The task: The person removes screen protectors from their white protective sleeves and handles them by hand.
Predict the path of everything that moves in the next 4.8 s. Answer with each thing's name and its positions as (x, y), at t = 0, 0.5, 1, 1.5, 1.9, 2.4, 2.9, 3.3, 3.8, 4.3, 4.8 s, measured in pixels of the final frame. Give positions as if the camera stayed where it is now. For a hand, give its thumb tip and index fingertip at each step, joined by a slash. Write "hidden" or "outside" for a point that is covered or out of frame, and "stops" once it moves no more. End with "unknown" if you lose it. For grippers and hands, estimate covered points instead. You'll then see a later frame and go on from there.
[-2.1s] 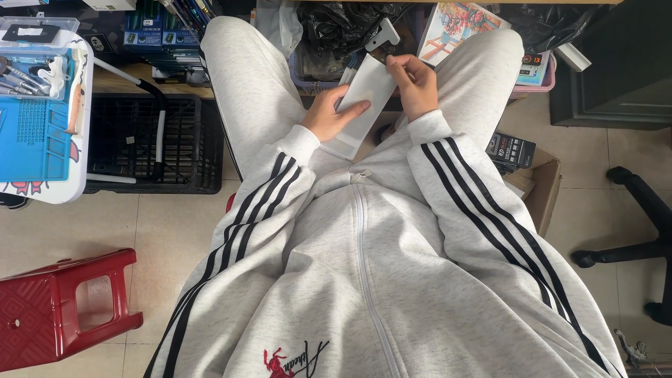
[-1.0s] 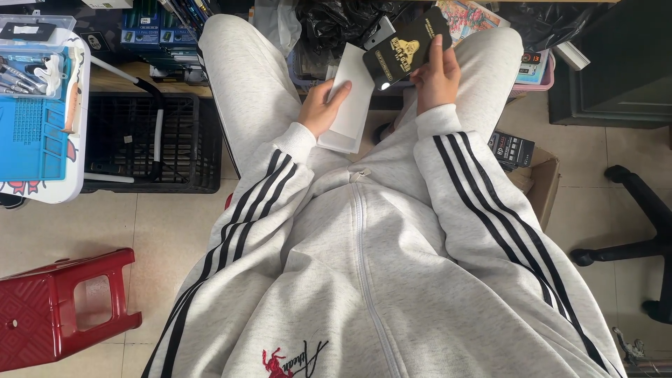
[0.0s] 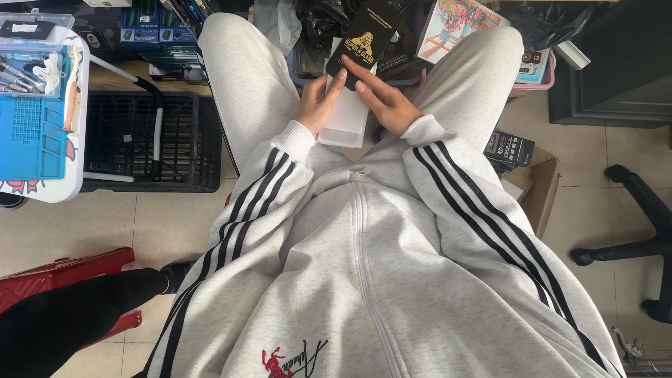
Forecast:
black screen protector with gold gorilla logo: (364, 44) (374, 53) (378, 62) (377, 55) (369, 45) (373, 52) (373, 53) (373, 51) (375, 56) (371, 51) (368, 47)
left hand: (345, 72)/(325, 97) (352, 80)/(334, 101) (357, 86)/(333, 104) (353, 81)/(331, 102) (346, 72)/(332, 96) (350, 77)/(343, 100) (352, 79)/(344, 101) (350, 78)/(331, 101) (352, 79)/(338, 101) (350, 76)/(338, 99) (346, 73)/(330, 97)
right hand: (358, 87)/(345, 59) (369, 72)/(359, 44) (403, 47)/(408, 15) (380, 61)/(376, 29) (361, 83)/(349, 54) (390, 52)/(397, 17) (397, 49)/(401, 15) (357, 88)/(342, 61) (387, 55)/(393, 20) (396, 48)/(399, 16) (361, 80)/(345, 61)

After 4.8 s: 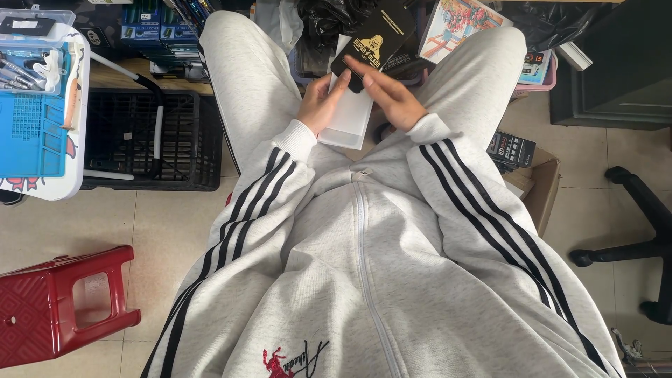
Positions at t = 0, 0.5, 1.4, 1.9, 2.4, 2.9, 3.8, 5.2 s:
black screen protector with gold gorilla logo: (372, 46) (378, 54) (370, 43) (378, 51) (377, 49) (373, 48) (365, 41) (382, 58)
left hand: (349, 72)/(332, 97) (356, 79)/(336, 101) (346, 69)/(347, 87) (354, 76)/(344, 97) (353, 75)/(342, 98) (351, 74)/(336, 98) (344, 67)/(338, 91) (358, 81)/(337, 104)
right hand: (364, 80)/(348, 60) (375, 67)/(372, 33) (364, 80)/(357, 48) (404, 42)/(424, 8) (373, 69)/(361, 45) (362, 82)/(351, 52) (360, 86)/(347, 61) (400, 47)/(401, 15)

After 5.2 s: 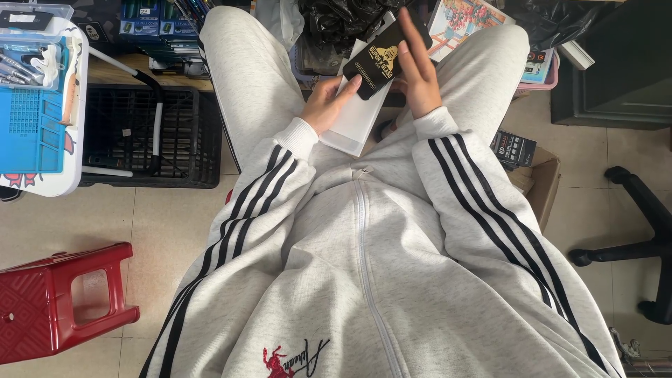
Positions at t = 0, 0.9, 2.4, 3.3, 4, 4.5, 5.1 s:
black screen protector with gold gorilla logo: (384, 56) (379, 50) (424, 33) (385, 55) (365, 74) (355, 92) (353, 104)
stack of white sleeved screen protectors: (344, 116) (343, 113) (339, 101) stops
left hand: (359, 79)/(338, 101) (355, 73)/(336, 97) (359, 76)/(354, 96) (360, 78)/(347, 99) (357, 74)/(348, 97) (355, 71)/(340, 95) (355, 70)/(342, 94)
right hand: (402, 44)/(404, 12) (405, 42)/(404, 14) (435, 32)/(431, 39) (407, 43)/(424, 15) (390, 51)/(388, 37) (378, 62)/(373, 55) (370, 74)/(374, 75)

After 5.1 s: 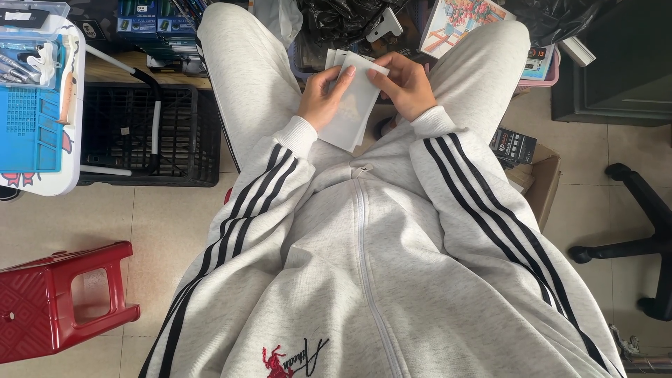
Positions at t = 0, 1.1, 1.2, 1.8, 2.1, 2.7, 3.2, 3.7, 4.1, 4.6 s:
white translucent protective sleeve: (351, 103) (560, 125) (535, 158) (507, 196) hidden hidden hidden hidden hidden hidden
white translucent protective sleeve: hidden (351, 101) (353, 102) (353, 103) (348, 103) (351, 103) (363, 85) (359, 76) stops
left hand: (353, 67)/(341, 92) (353, 70)/(361, 84) (355, 71)/(362, 86) (357, 74)/(365, 85) (348, 83)/(359, 75) (355, 85)/(359, 78) (339, 70)/(347, 55) (377, 118)/(343, 72) (362, 108)/(343, 74) (368, 113)/(348, 79)
right hand: (369, 72)/(373, 73) (582, 132)/(575, 125) (551, 161)/(549, 162) (500, 210)/(494, 210) (536, 136)/(532, 133) (376, 73)/(382, 68) (389, 57)/(392, 56) (379, 60)/(388, 59) (384, 58)/(386, 52) (386, 58)/(387, 66)

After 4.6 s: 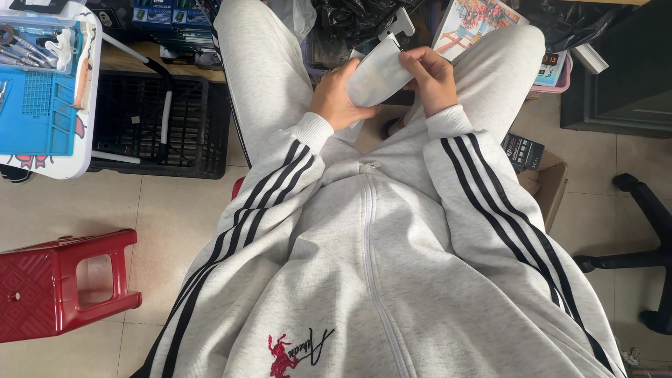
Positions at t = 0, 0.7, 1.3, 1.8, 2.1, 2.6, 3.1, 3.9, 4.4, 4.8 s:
black screen protector with gold monkey king print: (376, 72) (384, 67) (405, 62) (445, 44) (421, 52) (407, 48) (380, 29) (402, 42) (393, 38) (399, 42)
white translucent protective sleeve: (375, 75) (375, 76) (375, 87) (366, 86) (365, 84) (360, 85) (349, 76) (356, 83) stops
stack of white sleeved screen protectors: (344, 101) (349, 108) (349, 117) (347, 113) (349, 113) (348, 112) (346, 101) (349, 110) stops
left hand: (381, 110)/(364, 75) (380, 109)/(363, 75) (384, 89)/(378, 70) (363, 78)/(352, 68) (366, 67)/(374, 71) (367, 68)/(357, 86) (347, 58)/(352, 66) (363, 65)/(364, 73) (356, 61)/(357, 69) (362, 65)/(361, 77)
right hand: (403, 56)/(403, 64) (406, 50)/(411, 67) (427, 39)/(427, 59) (483, 32)/(479, 34) (453, 31)/(450, 37) (432, 35)/(449, 3) (369, 89)/(355, 63) (377, 76)/(369, 49) (374, 84)/(368, 51) (418, 40)/(441, 3)

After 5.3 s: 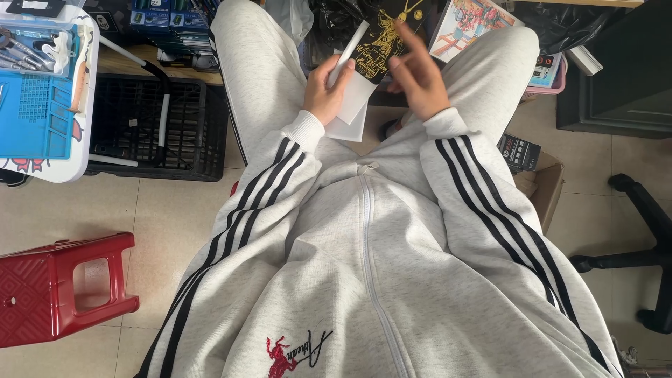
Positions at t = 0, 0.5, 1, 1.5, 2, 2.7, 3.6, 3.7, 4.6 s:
black screen protector with gold monkey king print: (385, 39) (382, 33) (380, 28) (399, 43) (396, 43) (397, 45) (396, 44) (395, 46) (387, 36)
right hand: (391, 60)/(398, 26) (376, 82)/(365, 57) (369, 96)/(358, 64) (405, 51)/(434, 7) (367, 87)/(361, 56) (369, 92)/(359, 62) (385, 67)/(392, 27) (407, 49)/(424, 9) (396, 58)/(408, 19)

